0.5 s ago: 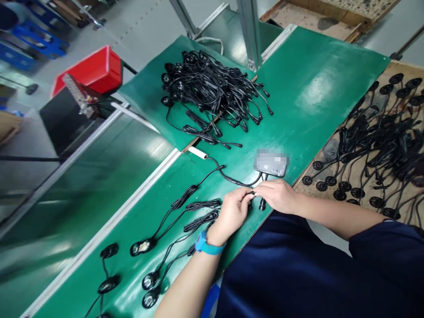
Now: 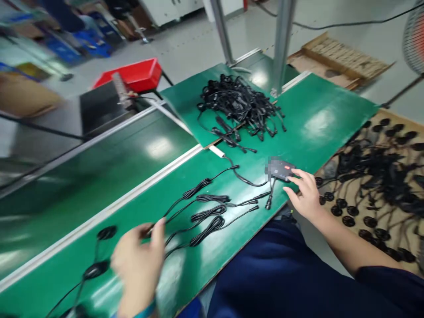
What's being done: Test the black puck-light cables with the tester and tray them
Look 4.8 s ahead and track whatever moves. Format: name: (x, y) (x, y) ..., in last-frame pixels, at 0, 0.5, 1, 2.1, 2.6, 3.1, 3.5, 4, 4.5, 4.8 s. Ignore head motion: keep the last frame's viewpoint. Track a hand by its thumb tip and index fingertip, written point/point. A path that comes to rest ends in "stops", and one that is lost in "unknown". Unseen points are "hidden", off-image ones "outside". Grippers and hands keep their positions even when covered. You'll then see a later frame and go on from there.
small beige test block: (158, 223) (148, 229) (142, 234) (128, 241) (128, 226) (134, 224) stops
left hand: (164, 220)/(159, 229) (164, 224)/(157, 223) (166, 223)/(157, 224) (141, 231)/(149, 232) (134, 220)/(138, 221) (139, 220)/(142, 222) (148, 215)/(151, 213) (261, 203)/(256, 206) (256, 205)/(251, 213) (255, 207)/(253, 204)
right hand: (287, 188)/(288, 179) (290, 187)/(291, 178) (290, 184)/(291, 175) (292, 182)/(291, 176) (292, 183)/(290, 177) (290, 184)/(291, 176) (268, 201)/(268, 189) (265, 196)/(265, 195) (265, 194)/(266, 200) (267, 189)/(267, 190)

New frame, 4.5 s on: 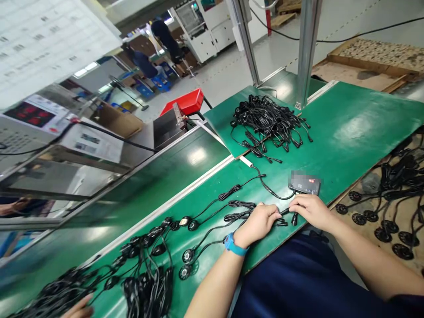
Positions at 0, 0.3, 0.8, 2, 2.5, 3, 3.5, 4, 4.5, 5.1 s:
small beige test block: (184, 221) (184, 221) (184, 221) (184, 221) (197, 209) (196, 210) (197, 209) hidden hidden (188, 215)
black puck-light cable: (229, 193) (229, 193) (234, 197) (242, 197) (243, 197) (243, 197) (243, 197) (243, 197) (243, 197) (247, 193)
left hand: (282, 214)/(277, 222) (282, 215)/(278, 213) (269, 187)/(268, 191) (288, 201)/(289, 201) (206, 210)/(198, 206) (204, 211)/(200, 208) (203, 211)/(200, 208) (196, 207)/(197, 210) (186, 213)/(187, 217) (280, 215)/(275, 213)
right hand: (291, 204)/(292, 210) (293, 199)/(293, 200) (291, 199)/(288, 198) (292, 203)/(285, 200) (318, 199)/(318, 191) (317, 197)/(318, 188) (317, 197)/(319, 189) (318, 196)/(319, 187) (318, 197)/(318, 188) (287, 199)/(290, 197)

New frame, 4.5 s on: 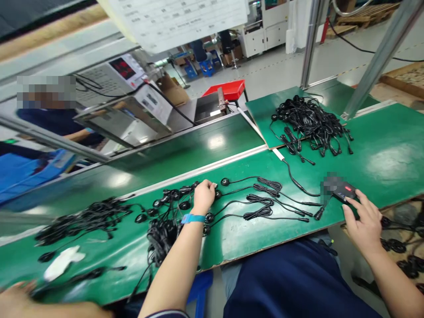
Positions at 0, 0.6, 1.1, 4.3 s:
left hand: (212, 184)/(211, 188) (301, 212)/(295, 209) (299, 210)/(293, 208) (226, 216)/(230, 205)
right hand: (343, 207)/(345, 200) (313, 200)/(314, 199) (316, 195)/(320, 199) (395, 305)/(394, 296)

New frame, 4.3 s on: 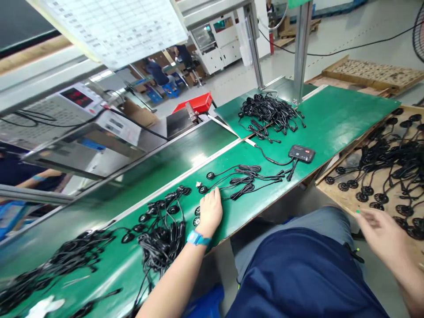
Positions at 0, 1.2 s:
black puck-light cable: (242, 180) (258, 192)
black puck-light cable: (242, 192) (269, 193)
left hand: (215, 202)/(217, 193) (279, 205)/(279, 205)
right hand: (350, 217)/(351, 214) (289, 236)/(299, 231)

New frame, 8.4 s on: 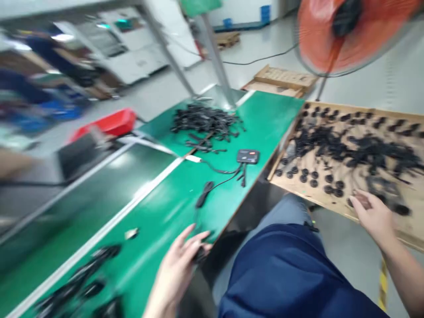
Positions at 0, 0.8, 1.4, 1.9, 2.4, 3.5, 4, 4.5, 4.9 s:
black puck-light cable: (205, 194) (276, 213) (398, 170) hidden hidden hidden hidden hidden hidden
left hand: (200, 244)/(193, 228) (196, 234)/(184, 224) unknown
right hand: (350, 197)/(351, 191) (353, 225)/(338, 205) (397, 200)/(402, 201) unknown

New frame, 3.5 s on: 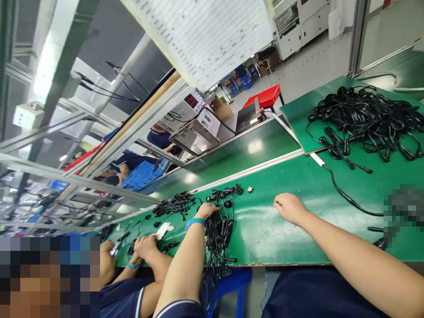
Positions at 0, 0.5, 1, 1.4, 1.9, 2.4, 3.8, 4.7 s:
bunch of black puck-light cables: (212, 230) (211, 234) (195, 234) (185, 225) (281, 223) (305, 208) (303, 216) (305, 212)
left hand: (219, 201)/(215, 206) (209, 202)/(208, 205) (171, 206)/(172, 214) (161, 199)/(162, 206) (250, 203)/(251, 208) (260, 237)/(264, 233) (260, 223)/(260, 214) (267, 194)/(263, 197)
right hand: (276, 203)/(276, 206) (276, 205)/(276, 208) (277, 204)/(277, 208) (267, 211)/(269, 206) (280, 242)/(282, 232) (312, 210)/(308, 200) (302, 220)/(304, 219) (301, 205)/(303, 205)

